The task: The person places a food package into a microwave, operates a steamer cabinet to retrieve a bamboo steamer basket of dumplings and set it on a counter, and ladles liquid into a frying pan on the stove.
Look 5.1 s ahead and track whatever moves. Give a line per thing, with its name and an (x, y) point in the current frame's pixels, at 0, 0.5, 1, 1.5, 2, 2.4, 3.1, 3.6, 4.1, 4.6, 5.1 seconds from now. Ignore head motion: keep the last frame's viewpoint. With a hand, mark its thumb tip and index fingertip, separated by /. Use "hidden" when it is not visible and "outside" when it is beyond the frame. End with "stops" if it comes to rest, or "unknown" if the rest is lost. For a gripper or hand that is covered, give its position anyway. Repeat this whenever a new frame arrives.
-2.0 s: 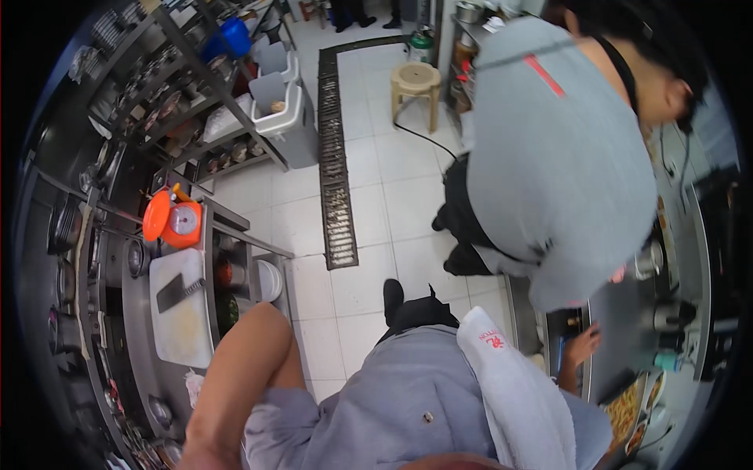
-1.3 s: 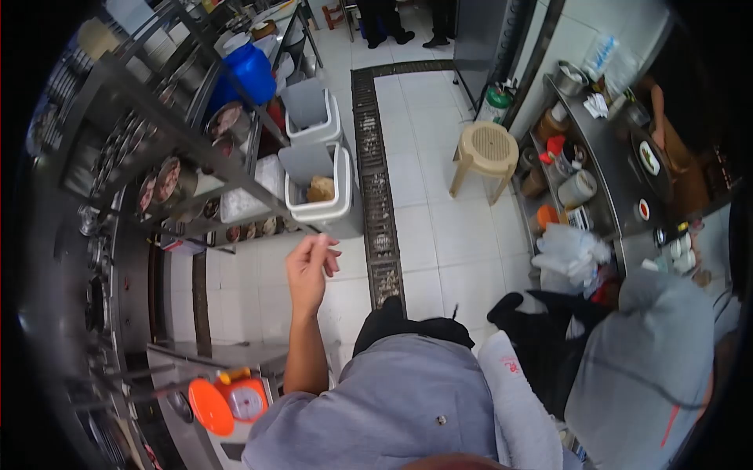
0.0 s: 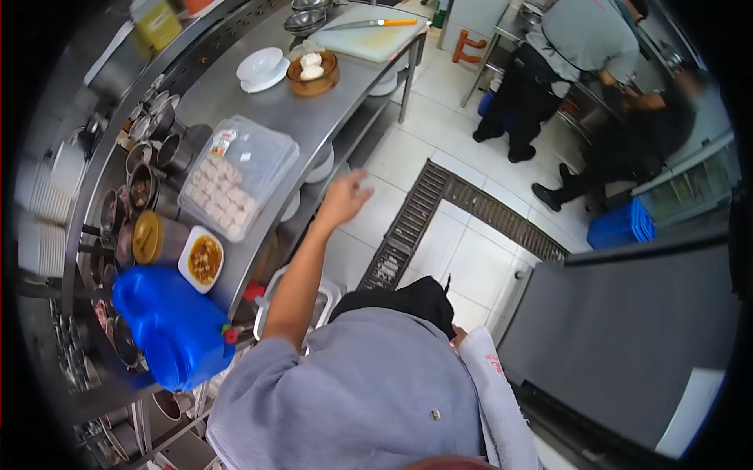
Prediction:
dark bamboo steamer basket with two buns: (313, 72) (331, 52) (379, 2) outside outside outside outside outside outside outside outside
left hand: (369, 188)/(363, 174) (340, 74)/(321, 73) (385, 21)/(376, 12) outside outside outside outside outside outside outside outside
right hand: (450, 333)/(451, 333) (502, 195)/(503, 198) (441, 15)/(436, 14) outside outside outside outside outside outside outside outside

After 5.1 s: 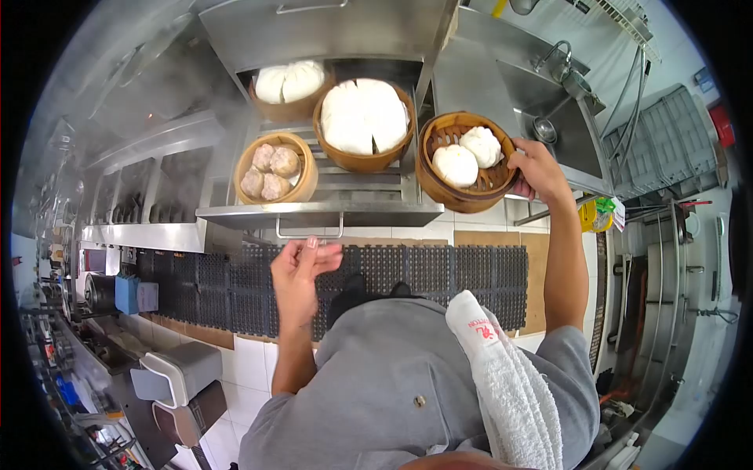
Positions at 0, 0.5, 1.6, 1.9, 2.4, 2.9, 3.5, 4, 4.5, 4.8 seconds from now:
dark bamboo steamer basket with two buns: (467, 161) (490, 169) (381, 154) (360, 163) (298, 180) (298, 180) (298, 180) hidden hidden hidden
light bamboo steamer basket with four dumplings: (274, 170) (274, 170) (274, 170) (274, 170) (274, 170) (279, 169) (342, 56) (508, 233) (314, 292) (199, 372)
steel steamer cabinet drawer: (315, 216) (324, 215) (308, 220) (302, 214) (289, 217) (283, 216) (299, 174) (308, 86) (254, 159) (254, 159)
large bamboo steamer basket full of white buns: (365, 122) (370, 120) (363, 86) (363, 86) (363, 86) (363, 86) hidden hidden hidden hidden
left hand: (311, 239)/(321, 240) (349, 157)/(347, 154) (283, 239)/(300, 249) (289, 236)/(310, 237) (290, 237)/(308, 243) (292, 237)/(304, 250) (287, 188)/(304, 191) (299, 82)/(312, 86) (264, 286)/(284, 283) (191, 400)/(196, 386)
right hand: (512, 160)/(504, 157) (530, 179)/(521, 169) (432, 128)/(422, 113) (410, 149)/(415, 154) (319, 150)/(289, 154) (283, 129)/(282, 128) (409, 21)/(412, 35) (549, 219)/(550, 221) (342, 281)/(349, 275) (194, 359)/(200, 355)

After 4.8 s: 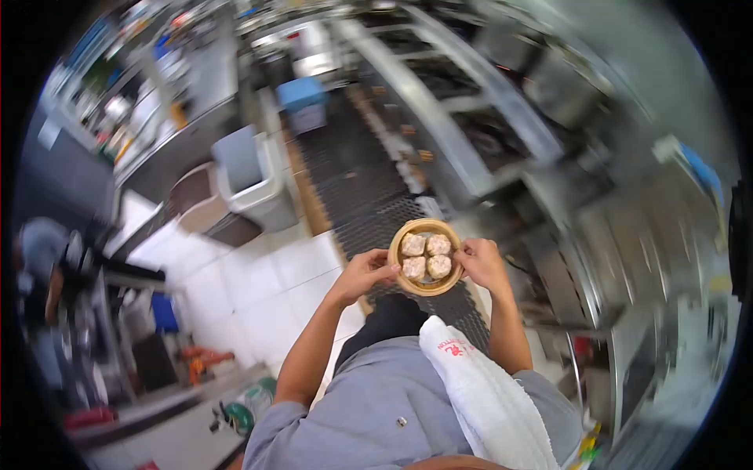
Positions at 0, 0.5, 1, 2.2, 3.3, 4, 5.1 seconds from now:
light bamboo steamer basket with four dumplings: (426, 257) (207, 237) (133, 255) (125, 174) (136, 141) (125, 118) (91, 120)
white round plate: hidden hidden hidden (151, 157) (156, 149) (113, 104) (92, 120)
left hand: (399, 266)/(399, 258) (177, 249)/(184, 251) (112, 257)/(116, 256) (106, 164)/(108, 166) (117, 127)/(118, 129) (105, 111)/(107, 112) (102, 138)/(104, 142)
right hand: (459, 254)/(461, 258) (194, 209)/(200, 206) (112, 215)/(116, 215) (146, 165)/(147, 170) (151, 159)/(156, 162) (119, 100)/(121, 98) (100, 123)/(102, 123)

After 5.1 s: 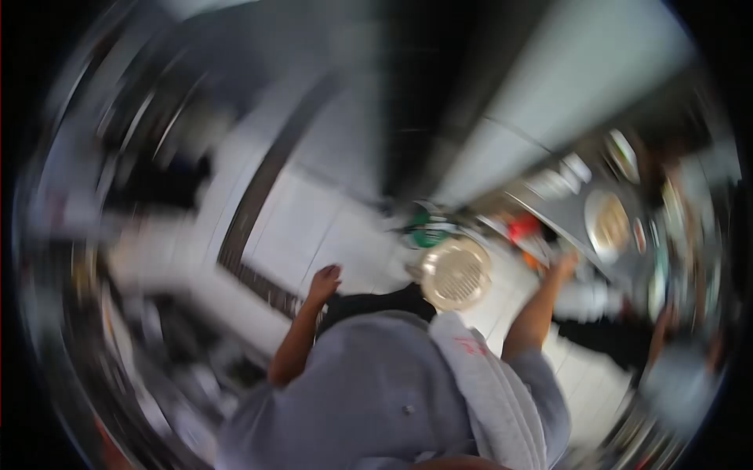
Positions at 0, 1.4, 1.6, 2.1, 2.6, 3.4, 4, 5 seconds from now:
frying pan with black handle: hidden hidden hidden hidden hidden outside outside (140, 453)
long metal ladle with wooden handle: hidden hidden hidden hidden hidden (119, 443) (145, 468) (92, 434)
left hand: (340, 274)/(337, 268) (129, 303)/(133, 301) (101, 288)/(104, 285) (91, 293)/(93, 290) (98, 331)/(99, 328) (114, 404)/(116, 403) (159, 459)/(161, 457) (127, 434)/(128, 434)
right hand: (560, 249)/(563, 251) (127, 257)/(127, 256) (110, 265)/(112, 264) (109, 257)/(111, 258) (100, 292)/(101, 293) (110, 373)/(112, 375) (159, 466)/(162, 464) (88, 425)/(88, 428)

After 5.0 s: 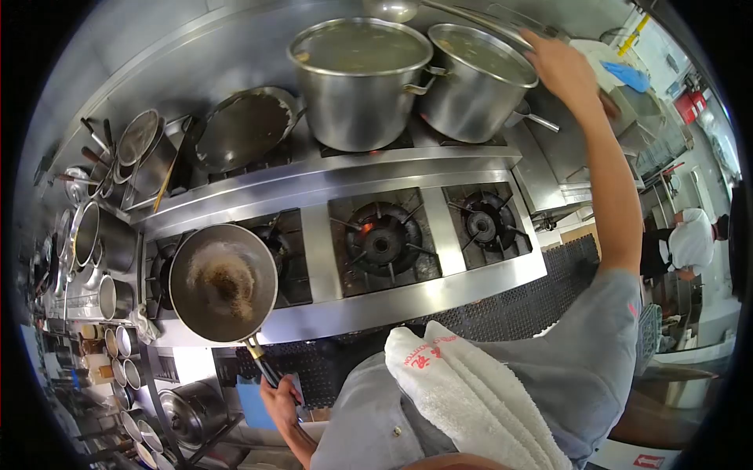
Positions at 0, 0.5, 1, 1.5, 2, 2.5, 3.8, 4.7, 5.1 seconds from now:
frying pan with black handle: (224, 283) (313, 256) (309, 255) (310, 253) (366, 239) (433, 213) (537, 157) (526, 160) (524, 161)
long metal ladle with wooden handle: (488, 26) (550, 37) (541, 73) (572, 51) (560, 75) (583, 60) (610, 132) (648, 125) hidden
left hand: (288, 376)/(284, 378) (377, 363)/(372, 364) (370, 359)/(365, 361) (355, 359)/(351, 362) (413, 346)/(409, 348) (470, 318)/(466, 320) (550, 242)/(543, 242) (539, 246)/(533, 246) (540, 249)/(535, 251)
right hand: (534, 56)/(526, 35) (555, 41)/(557, 42) (550, 74)/(549, 73) (584, 62)/(586, 63) (567, 74)/(565, 71) (588, 61)/(590, 61) (647, 143)/(637, 134) (658, 137)/(656, 123) (614, 83)/(617, 84)

